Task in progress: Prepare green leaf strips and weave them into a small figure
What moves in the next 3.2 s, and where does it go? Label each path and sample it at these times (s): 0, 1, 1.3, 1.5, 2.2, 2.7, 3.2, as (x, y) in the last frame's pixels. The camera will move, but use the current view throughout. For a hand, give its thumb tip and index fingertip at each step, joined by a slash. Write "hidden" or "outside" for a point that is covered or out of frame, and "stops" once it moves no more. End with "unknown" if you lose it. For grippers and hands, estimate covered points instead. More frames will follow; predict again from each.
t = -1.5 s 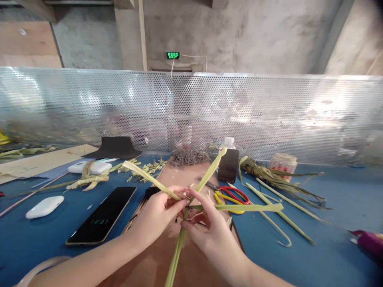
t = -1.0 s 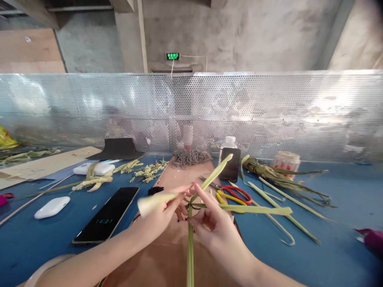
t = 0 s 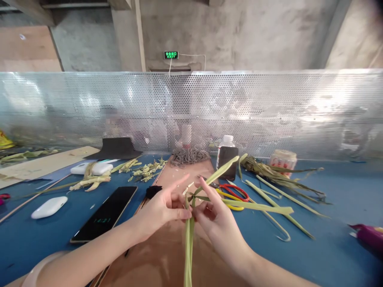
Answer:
left hand: (192, 213)/(192, 181) (183, 190)/(187, 200) (183, 192)/(183, 205) (185, 193)/(182, 205) (191, 201)/(190, 200) (190, 205)/(194, 204) (190, 204)/(194, 206)
right hand: (196, 211)/(200, 180) (189, 219)/(198, 181) (190, 218)/(197, 181) (192, 217)/(198, 181) (198, 216)/(198, 179) (199, 222)/(194, 183) (193, 214)/(194, 182)

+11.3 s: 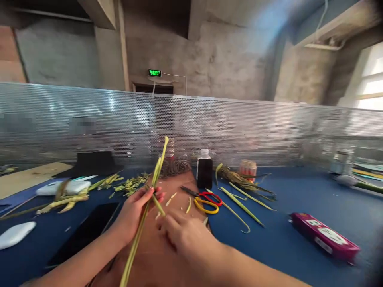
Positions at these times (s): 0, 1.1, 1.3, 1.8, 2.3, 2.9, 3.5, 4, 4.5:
woven green leaf strips: (151, 193) (158, 201) (161, 201) (157, 199) (153, 198) (154, 199) (154, 199) (153, 197) (155, 199)
left hand: (155, 192)/(156, 190) (161, 196)/(162, 200) (163, 199)/(162, 201) (160, 198)/(156, 198) (157, 196)/(152, 200) (158, 197)/(156, 200) (160, 197)/(157, 200) (158, 195)/(153, 198) (160, 197)/(157, 199)

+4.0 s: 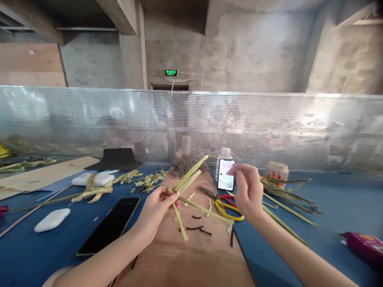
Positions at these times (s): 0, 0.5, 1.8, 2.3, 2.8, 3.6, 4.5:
woven green leaf strips: (174, 195) (177, 197) (189, 205) (189, 206) (187, 206) (183, 205) (185, 210)
left hand: (180, 193)/(174, 196) (182, 195)/(178, 197) (193, 212)/(188, 214) (194, 214)/(186, 214) (192, 205)/(188, 209) (190, 209)/(183, 206) (194, 215)/(189, 206)
right hand: (235, 178)/(231, 171) (202, 208)/(191, 194) (194, 198)/(201, 188) (195, 197)/(199, 200) (211, 197)/(218, 175) (200, 208)/(188, 199) (197, 215)/(188, 212)

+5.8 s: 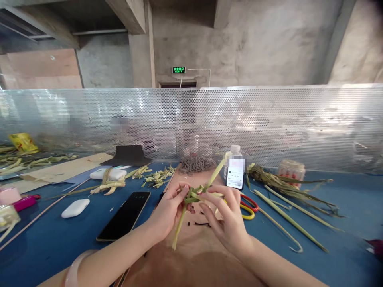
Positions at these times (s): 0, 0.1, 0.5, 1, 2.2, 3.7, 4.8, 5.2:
woven green leaf strips: (191, 196) (191, 195) (191, 194) (188, 188) (192, 198) (189, 197) stops
left hand: (191, 187)/(191, 193) (190, 186)/(189, 191) (186, 184)/(185, 190) (168, 172)/(168, 177) (191, 187)/(190, 193) (183, 184)/(182, 190) (189, 187)/(185, 192) (186, 184)/(182, 188)
right hand: (207, 202)/(201, 194) (210, 198)/(205, 181) (204, 202)/(199, 179) (203, 202)/(202, 174) (199, 204)/(197, 177) (202, 208)/(206, 171) (195, 211)/(192, 185) (194, 212)/(194, 181)

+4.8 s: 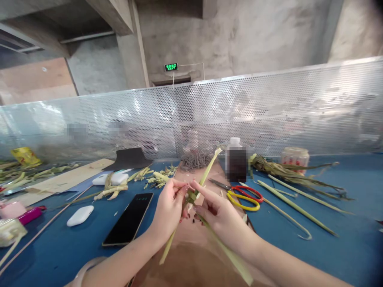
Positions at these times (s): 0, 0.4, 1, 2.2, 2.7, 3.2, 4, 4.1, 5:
woven green leaf strips: (192, 196) (190, 194) (190, 190) (193, 193) (195, 195) (200, 199) (198, 200) (196, 201) (195, 204)
left hand: (188, 185)/(185, 190) (185, 182)/(182, 186) (184, 180)/(182, 183) (184, 179)/(182, 182) (195, 190)/(195, 199) (205, 204)/(202, 211) (196, 190)/(195, 198) (194, 190)/(195, 194) (189, 187)/(189, 174)
right hand: (197, 208)/(192, 182) (195, 210)/(194, 178) (202, 194)/(206, 179) (200, 197)/(197, 207) (199, 203)/(195, 210) (202, 188)/(207, 200) (201, 191)/(202, 194) (194, 203)/(195, 200) (194, 209)/(199, 210)

